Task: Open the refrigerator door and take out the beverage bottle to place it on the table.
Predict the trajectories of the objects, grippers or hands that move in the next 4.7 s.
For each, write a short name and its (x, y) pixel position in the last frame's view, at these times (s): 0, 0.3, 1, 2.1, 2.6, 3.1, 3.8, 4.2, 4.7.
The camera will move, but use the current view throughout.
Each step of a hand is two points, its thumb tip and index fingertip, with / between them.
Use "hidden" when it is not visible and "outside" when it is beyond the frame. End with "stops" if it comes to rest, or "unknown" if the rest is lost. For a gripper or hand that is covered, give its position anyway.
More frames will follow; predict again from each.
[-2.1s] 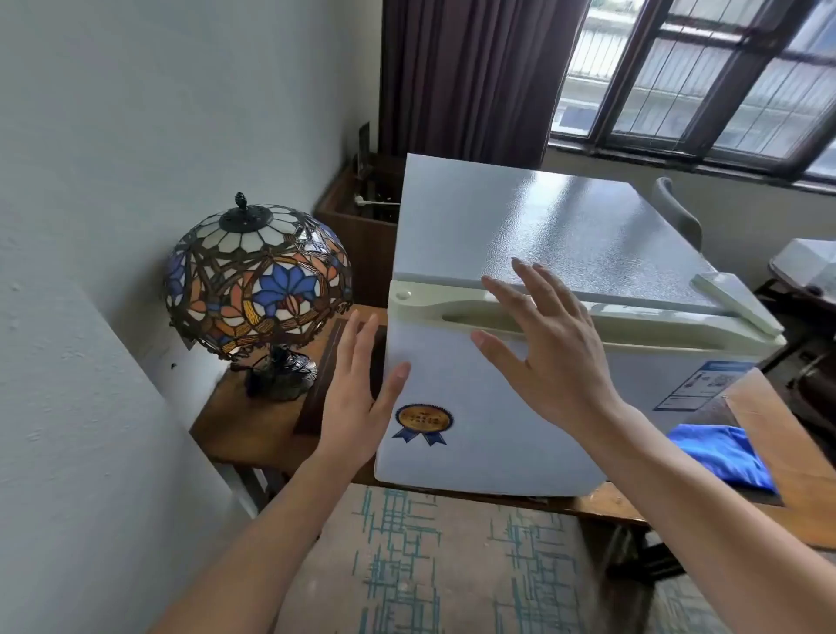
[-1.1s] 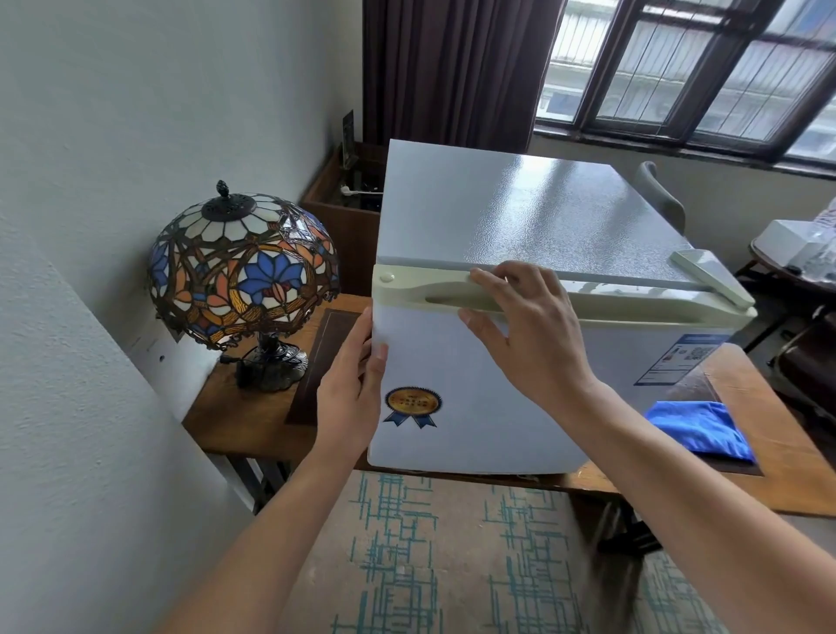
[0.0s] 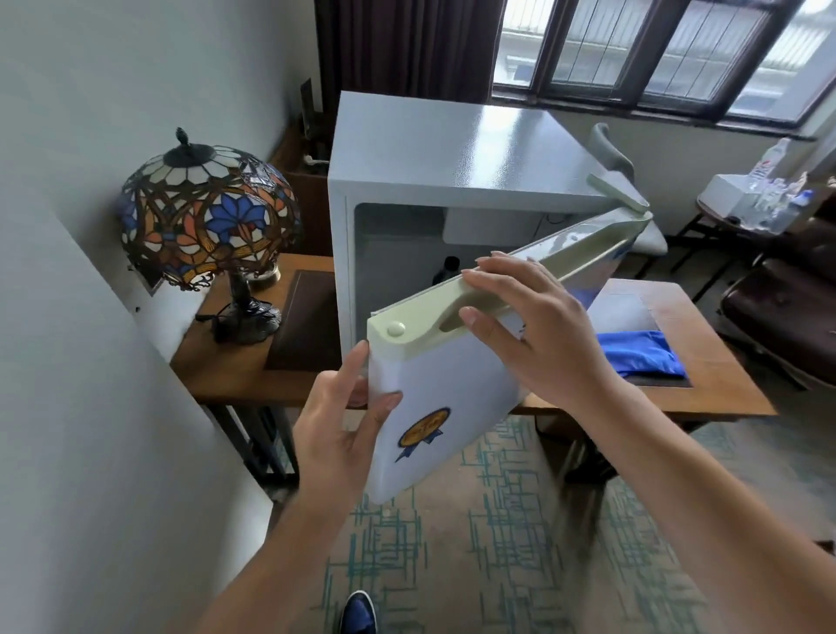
white mini fridge door: (496, 346) (514, 379) (591, 404) (649, 426) stops
left hand: (389, 392)/(358, 342) (472, 478)/(442, 420) (813, 627)/(786, 534) (510, 416)/(482, 345) (424, 327)/(399, 271) (437, 286)/(420, 261) (445, 273)/(438, 263) (443, 276)/(437, 266) (448, 275)/(444, 253)
right hand: (469, 305)/(469, 274) (532, 374)/(529, 316) outside/(799, 427) (648, 450)/(670, 335) (484, 349)/(528, 293) (476, 286)/(500, 267) (450, 287)/(462, 273) (452, 289)/(462, 275) (460, 282)/(471, 263)

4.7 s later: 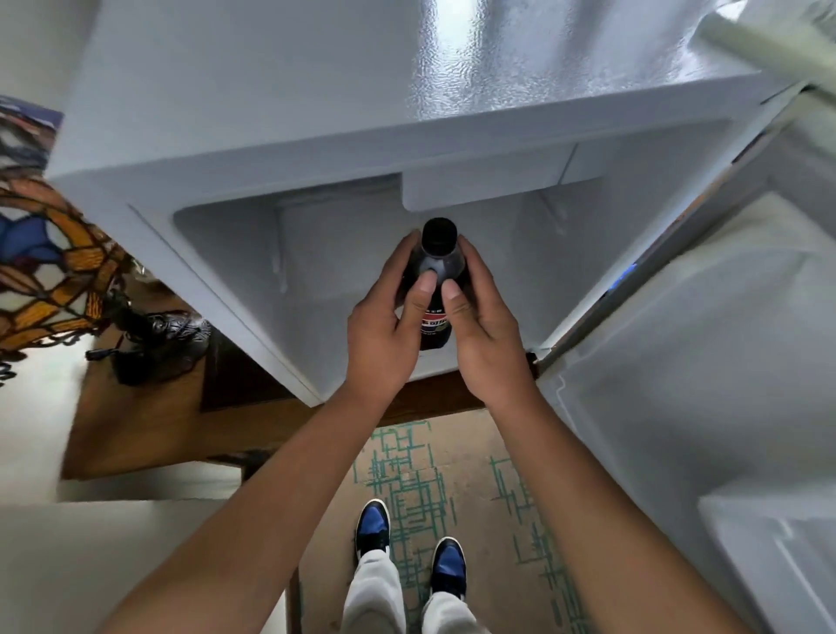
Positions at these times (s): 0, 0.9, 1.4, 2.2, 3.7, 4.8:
Pepsi cola bottle: (436, 288) outside hidden hidden outside (835, 142)
right hand: (447, 285)/(460, 240) outside/(765, 626) unknown

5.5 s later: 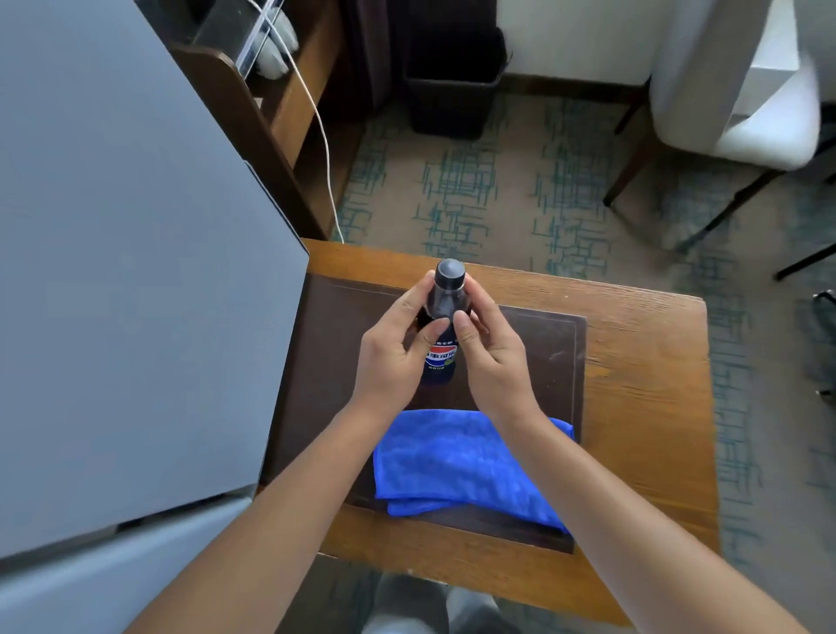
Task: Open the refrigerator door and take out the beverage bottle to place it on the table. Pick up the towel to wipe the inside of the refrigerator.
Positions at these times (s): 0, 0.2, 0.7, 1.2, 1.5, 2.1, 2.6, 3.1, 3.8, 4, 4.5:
Pepsi cola bottle: (443, 324) (438, 317) (430, 330) (428, 351) stops
blue towel: (464, 464) (464, 464) (464, 464) (464, 464) (464, 464) (468, 482) (537, 536) outside outside outside hidden
left hand: (441, 322)/(426, 272) (438, 312)/(424, 267) (426, 345)/(410, 301) (427, 356)/(396, 304) (410, 426)/(386, 379) (417, 471)/(407, 433) (496, 511)/(504, 482) outside outside outside unknown
right hand: (459, 316)/(465, 275) (454, 308)/(461, 269) (445, 341)/(448, 300) (453, 349)/(466, 301) (520, 418)/(532, 373) (535, 482)/(542, 465) (563, 511)/(555, 506) (625, 571)/(658, 500) outside outside unknown

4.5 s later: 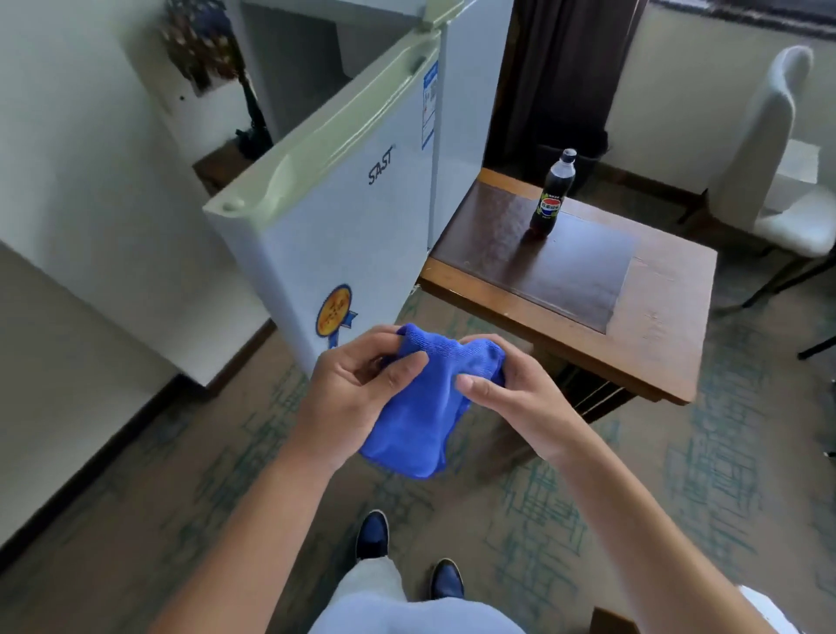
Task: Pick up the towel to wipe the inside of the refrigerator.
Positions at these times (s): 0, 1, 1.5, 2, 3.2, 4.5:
blue towel: (425, 399) outside (105, 170) (198, 135) (359, 185) (333, 185)
left hand: (425, 356)/(428, 350) outside (96, 128)/(92, 105) (205, 104)/(208, 87) (277, 113)/(255, 77) (271, 110)/(259, 81)
right hand: (452, 380)/(452, 352) (25, 302)/(38, 249) (112, 141)/(154, 164) (218, 138)/(230, 139) (362, 172)/(374, 182) (319, 193)/(325, 176)

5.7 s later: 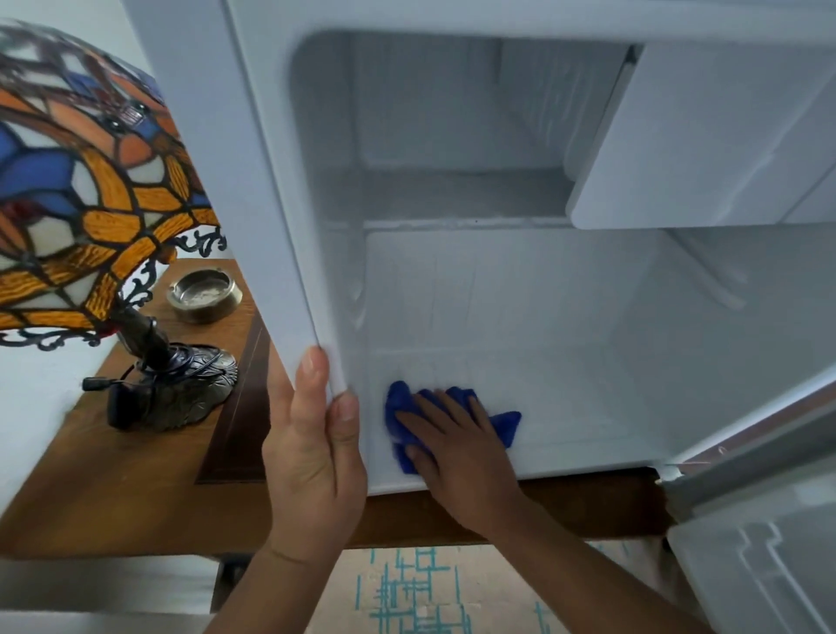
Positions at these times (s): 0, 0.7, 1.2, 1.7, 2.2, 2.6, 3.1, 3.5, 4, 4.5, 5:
blue towel: (441, 421) (450, 431) (588, 278) (615, 239) (608, 217) (604, 218) (434, 224) (520, 229) (518, 234) (541, 236) (578, 228)
left hand: (346, 398)/(313, 344) (348, 401)/(322, 343) (329, 358)/(231, 271) (327, 351)/(240, 277) (359, 377)/(306, 315) (350, 405)/(305, 349) (347, 407)/(294, 377) (386, 410)/(318, 338) (421, 406)/(396, 345) (478, 405)/(463, 350) (465, 414)/(446, 389)
right hand: (416, 443)/(406, 414) (420, 456)/(407, 428) (596, 256)/(591, 252) (586, 215)/(613, 202) (592, 204)/(619, 187) (581, 203)/(585, 195) (398, 226)/(404, 197) (490, 238)/(511, 194) (485, 235)/(500, 196) (519, 241)/(529, 200) (546, 208)/(568, 191)

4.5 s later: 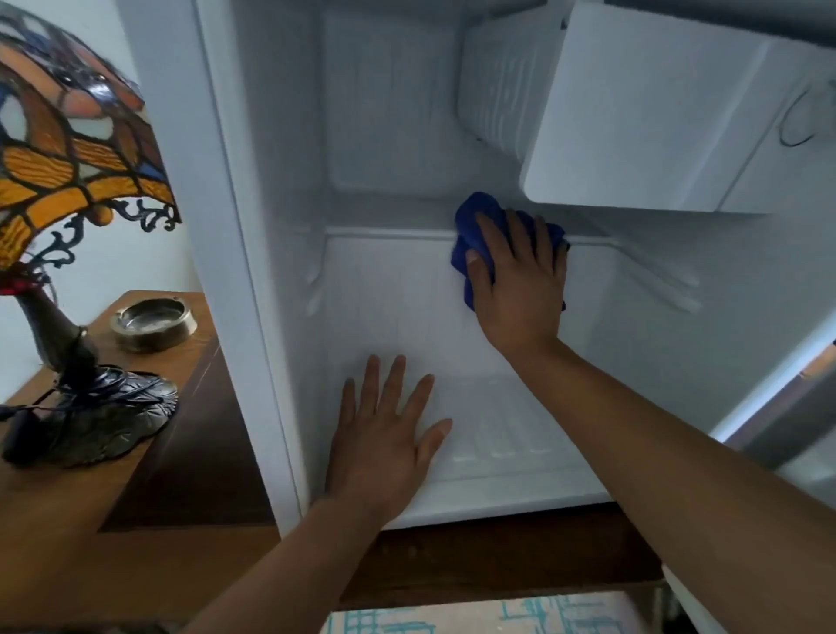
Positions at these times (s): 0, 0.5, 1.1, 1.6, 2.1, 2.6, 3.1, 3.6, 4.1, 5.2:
blue towel: (503, 248) (538, 245) (390, 223) (536, 242) (488, 225) (528, 216) (493, 219) (389, 229) (520, 357) (580, 397)
left hand: (444, 417)/(429, 366) (432, 435)/(412, 418) (429, 440)/(413, 393) (427, 442)/(414, 391) (425, 463)/(403, 447) (425, 462)/(402, 448) (437, 434)/(420, 401) (428, 436)/(411, 391) (420, 519)/(400, 492) (408, 574)/(402, 479)
right hand: (482, 252)/(490, 216) (506, 223)/(527, 214) (353, 197)/(348, 188) (510, 216)/(520, 230) (448, 200)/(457, 208) (509, 205)/(533, 216) (443, 203)/(458, 195) (364, 241)/(365, 218) (516, 357)/(513, 352) (557, 426)/(563, 393)

